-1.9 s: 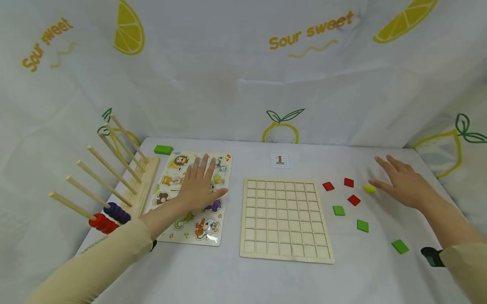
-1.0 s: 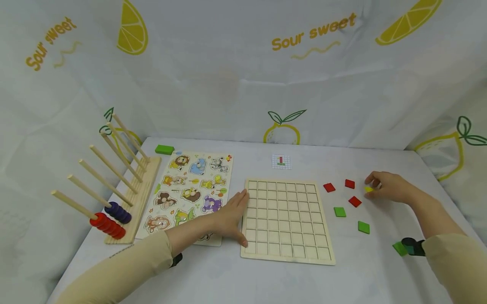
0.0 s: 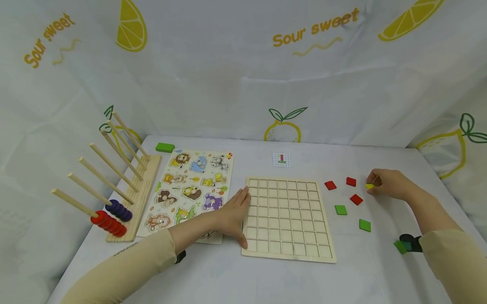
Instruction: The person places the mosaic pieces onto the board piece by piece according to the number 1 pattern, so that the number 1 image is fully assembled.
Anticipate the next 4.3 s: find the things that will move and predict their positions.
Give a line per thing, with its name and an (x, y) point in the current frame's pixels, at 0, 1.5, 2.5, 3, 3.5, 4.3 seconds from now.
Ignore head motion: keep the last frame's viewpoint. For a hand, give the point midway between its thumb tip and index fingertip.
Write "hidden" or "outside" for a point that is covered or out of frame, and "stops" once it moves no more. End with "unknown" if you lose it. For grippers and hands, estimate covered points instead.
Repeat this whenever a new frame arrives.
yellow triangular tile: (369, 187) (298, 177) (278, 181) (272, 188) (273, 193) (273, 193)
right hand: (376, 190) (304, 178) (284, 183) (280, 186) (280, 191) (279, 193)

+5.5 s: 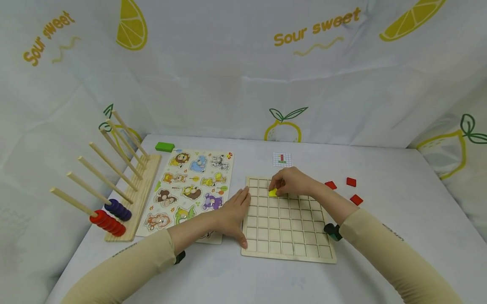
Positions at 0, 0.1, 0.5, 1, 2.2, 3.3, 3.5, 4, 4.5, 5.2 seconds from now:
red square tile: (351, 182) (351, 182) (351, 182) (351, 182) (351, 182) (351, 181) (351, 181) (352, 180) (350, 177) (341, 171)
right hand: (279, 194) (279, 194) (284, 183) (304, 170) (349, 168) (356, 183) (357, 184) (357, 183) (358, 176) (348, 171)

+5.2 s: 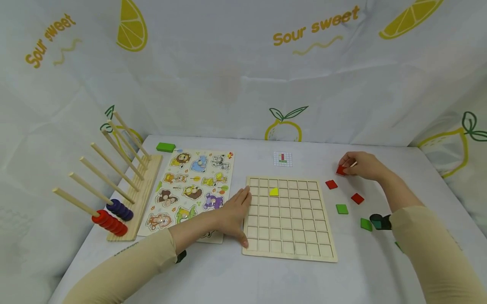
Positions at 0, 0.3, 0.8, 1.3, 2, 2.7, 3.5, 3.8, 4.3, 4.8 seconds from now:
red square tile: (342, 170) (329, 169) (301, 179) (287, 185) (284, 191) stops
right hand: (349, 170) (336, 169) (307, 178) (294, 184) (290, 190) (290, 191) (290, 192) (290, 192) (297, 180) (319, 171)

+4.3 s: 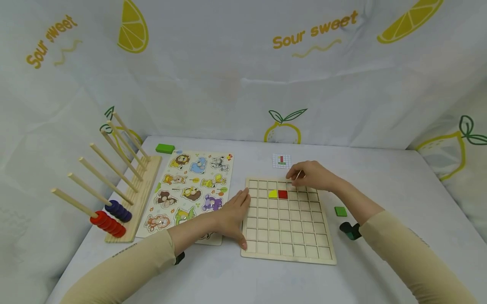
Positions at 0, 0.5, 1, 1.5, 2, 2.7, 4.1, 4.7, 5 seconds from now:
red square tile: (330, 186) (330, 186) (330, 186) (330, 186) (330, 185) (329, 183) (307, 180) (293, 190) (288, 196)
right hand: (295, 182) (317, 173) (333, 179) (336, 187) (337, 188) (336, 185) (315, 182) (300, 190) (296, 195)

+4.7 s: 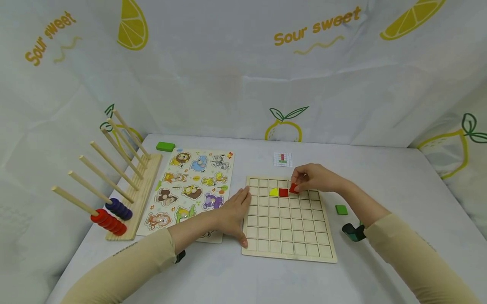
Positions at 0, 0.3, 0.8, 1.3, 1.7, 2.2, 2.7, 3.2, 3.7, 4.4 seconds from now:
red square tile: (294, 188) (289, 194) (285, 199) stops
right hand: (301, 189) (297, 193) (293, 198) (292, 200) (291, 200) (291, 200) (290, 201) (290, 200) (304, 187) (344, 182)

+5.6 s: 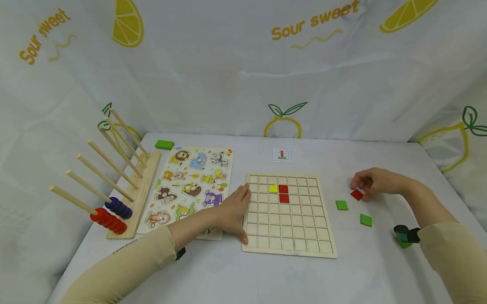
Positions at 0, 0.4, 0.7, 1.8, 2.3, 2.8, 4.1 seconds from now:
red square tile: (357, 194) (357, 191) (356, 189) (343, 176) (330, 177) (314, 184) (286, 203)
right hand: (364, 196) (365, 194) (365, 190) (348, 176) (333, 178) (318, 185) (292, 201)

